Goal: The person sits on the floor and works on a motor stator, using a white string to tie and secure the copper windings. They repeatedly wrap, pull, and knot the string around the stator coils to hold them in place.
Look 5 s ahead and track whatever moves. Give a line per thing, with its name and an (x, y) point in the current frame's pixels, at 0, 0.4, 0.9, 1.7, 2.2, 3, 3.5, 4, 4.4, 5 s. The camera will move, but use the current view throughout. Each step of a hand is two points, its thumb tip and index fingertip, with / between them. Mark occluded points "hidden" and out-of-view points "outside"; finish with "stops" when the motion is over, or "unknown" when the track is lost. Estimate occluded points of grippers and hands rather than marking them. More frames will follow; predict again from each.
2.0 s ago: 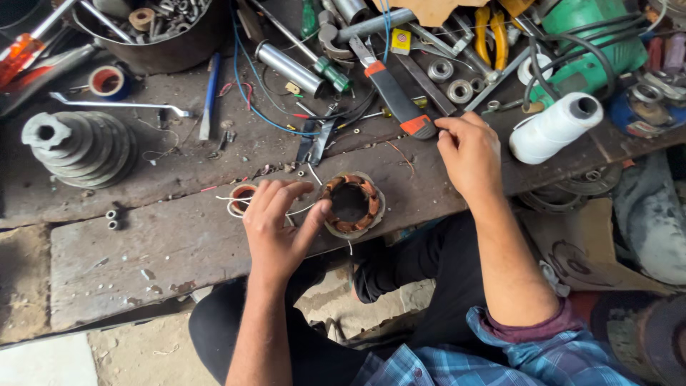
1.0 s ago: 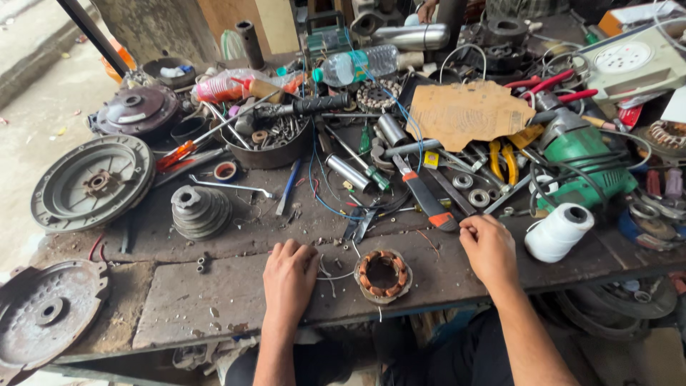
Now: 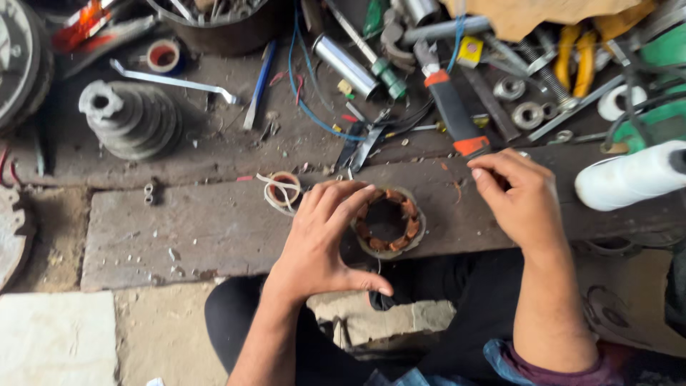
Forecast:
white string: (281, 193) (281, 193) (281, 193) (281, 193) (281, 193) (281, 193) (346, 243) (353, 237) (353, 240) (319, 217)
left hand: (392, 292)/(371, 189) (392, 314)/(374, 227) (390, 328)/(373, 244) outside outside (301, 263)/(290, 249) (340, 252)/(334, 244) (343, 246)/(336, 243) (344, 247)/(339, 244) (307, 210)/(299, 192)
right hand: (476, 173)/(476, 163) (468, 217)/(464, 208) (469, 227)/(468, 215) (470, 223)/(467, 210) (467, 222)/(465, 209) (465, 225)/(465, 211) (468, 214)/(467, 200) (473, 215)/(473, 200) (474, 216)/(474, 202) (469, 211)/(470, 198)

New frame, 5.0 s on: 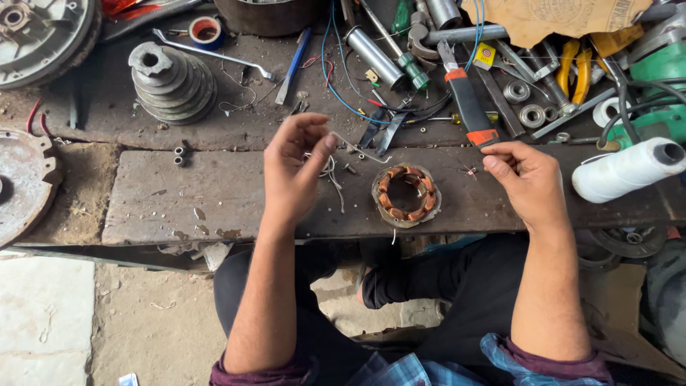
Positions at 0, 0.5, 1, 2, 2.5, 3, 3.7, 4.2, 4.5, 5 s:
white string: (348, 147) (349, 155) (346, 155) (437, 141) (388, 227) (369, 278) (377, 275) (375, 286) (347, 259) (366, 266)
thin copper wire piece: (468, 170) (468, 170) (450, 172) (503, 229) (535, 264) (420, 294) (435, 269) (451, 303) (443, 215) (444, 304)
left hand: (334, 140)/(328, 121) (316, 127)/(298, 102) (339, 144)/(327, 125) (419, 260)/(418, 250) (313, 146)/(321, 167) (439, 255)/(427, 238) (422, 220)/(417, 211) (402, 185)/(390, 176) (364, 159)/(341, 113) (423, 229)/(420, 165)
right hand: (485, 162)/(486, 151) (487, 161)/(491, 151) (456, 187)/(451, 176) outside (579, 230)/(570, 229) (450, 250)/(452, 228) (443, 234)/(445, 228) (448, 227)/(447, 214) (447, 231)/(444, 216) (447, 230)/(441, 215)

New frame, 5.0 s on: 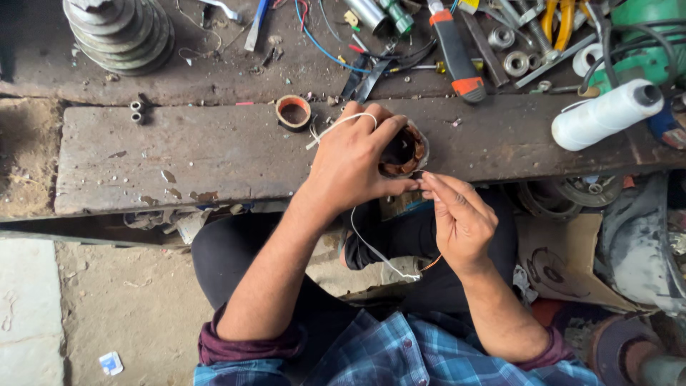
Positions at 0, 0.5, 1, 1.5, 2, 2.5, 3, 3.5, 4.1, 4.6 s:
white string: (356, 227) (362, 231) (360, 230) (359, 231) (436, 214) (371, 204) (302, 148) (336, 184) (384, 181) (376, 210)
thin copper wire piece: (432, 262) (419, 172) (416, 173) (407, 173) (344, 144) (272, 112) (193, 76) (248, 108) (311, 148) (311, 148)
left hand: (409, 187)/(405, 116) (413, 187)/(405, 116) (407, 186)/(404, 122) (400, 165)/(399, 154) (398, 164)/(396, 155) (354, 99)/(348, 98) (157, 74)/(170, 76) (92, 69)/(76, 75) (382, 175)/(388, 161) (384, 159)/(377, 150)
right hand: (434, 186)/(429, 170) (429, 191)/(427, 176) (431, 192)/(421, 173) (426, 189)/(417, 172) (422, 188)/(420, 162) (410, 213)/(423, 179) (399, 215)/(412, 188) (396, 184)/(400, 174) (418, 185)/(421, 180) (401, 231)/(397, 219)

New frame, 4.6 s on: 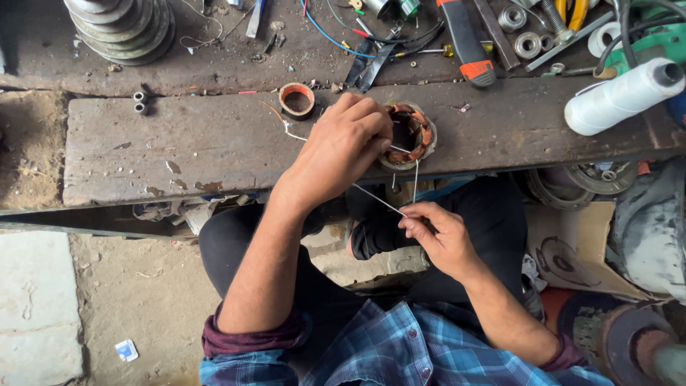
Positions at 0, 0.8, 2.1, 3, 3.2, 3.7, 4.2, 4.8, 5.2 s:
white string: (381, 200) (405, 152) (403, 150) (404, 167) (403, 166) (405, 165) (407, 166) (406, 171) (414, 174)
left hand: (388, 147)/(380, 139) (372, 110)/(366, 117) (394, 136)/(384, 142) (405, 160)/(416, 140) (410, 161)/(423, 135) (410, 158)/(407, 148) (408, 165)/(408, 152) (404, 165)/(406, 153) (411, 159)/(409, 148)
right hand: (407, 221)/(402, 208) (414, 228)/(407, 216) (425, 156)/(425, 148) (418, 157)/(417, 152) (420, 157)/(417, 152) (424, 154)/(420, 149) (425, 153)/(423, 148) (420, 158)/(427, 150) (425, 148)/(427, 137)

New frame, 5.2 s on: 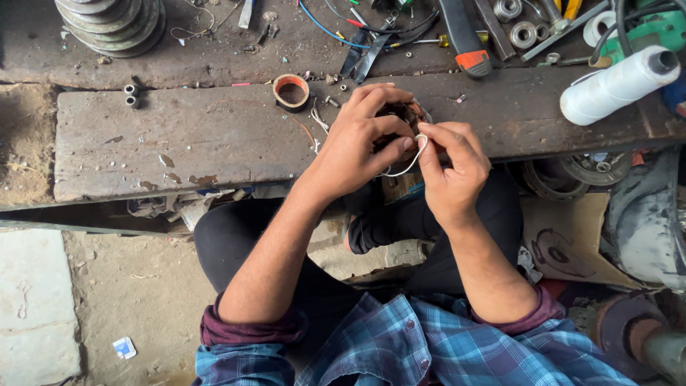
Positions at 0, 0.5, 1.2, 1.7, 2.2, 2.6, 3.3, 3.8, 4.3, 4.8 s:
white string: (412, 163) (412, 175) (409, 182) (413, 177) (416, 177) (418, 183) (422, 184) (393, 170) (377, 181) (372, 179)
motor stator with copper windings: (400, 124) (399, 122) (402, 125) (401, 126) (398, 125) (397, 126) (397, 126) (392, 127) (385, 120) (385, 122)
left hand: (409, 148)/(407, 136) (408, 146)/(412, 131) (403, 137)/(400, 128) (407, 148)/(405, 137) (403, 149)/(402, 138) (398, 141)/(395, 132) (392, 138)/(391, 125) (385, 167)/(382, 105) (361, 150)/(360, 96) (384, 151)/(374, 140)
right hand: (422, 137)/(425, 125) (418, 140)/(424, 141) (413, 145)/(424, 150) (414, 144)/(425, 137) (415, 148)/(419, 144) (418, 155)/(420, 153) (427, 167)/(429, 155) (411, 146)/(420, 106) (402, 155)/(407, 135) (397, 156)/(401, 134)

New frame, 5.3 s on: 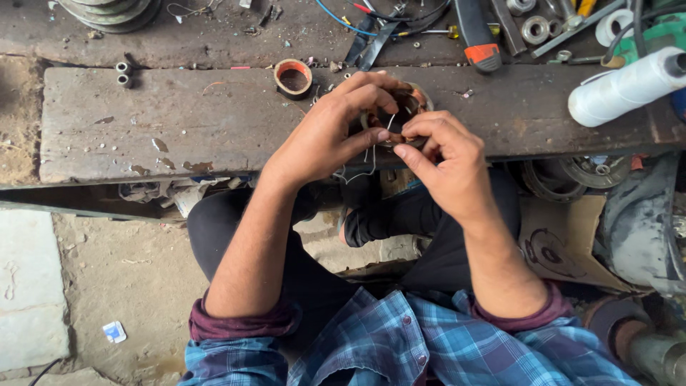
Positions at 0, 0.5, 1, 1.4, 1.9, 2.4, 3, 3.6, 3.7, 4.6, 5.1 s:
white string: (372, 166) (379, 142) (375, 138) (366, 148) (366, 150) (368, 147) (364, 154) (369, 143) (368, 143) (377, 137) (382, 137)
left hand: (387, 139)/(388, 114) (380, 152)/(353, 140) (363, 138)/(360, 130) (366, 134)/(360, 127) (370, 130)/(360, 124) (371, 123)/(362, 119) (371, 134)/(363, 127) (369, 132)/(363, 125) (370, 131)/(364, 124) (364, 144)/(361, 133) (379, 137)/(364, 124)
right hand: (398, 147)/(409, 131) (404, 118)/(398, 113) (402, 123)/(387, 120) (402, 131)/(386, 131) (402, 128)/(390, 127) (401, 130)/(394, 128) (402, 139)/(387, 131) (390, 118)/(386, 113) (389, 114)/(383, 109) (397, 116)/(387, 115) (397, 119)/(391, 114)

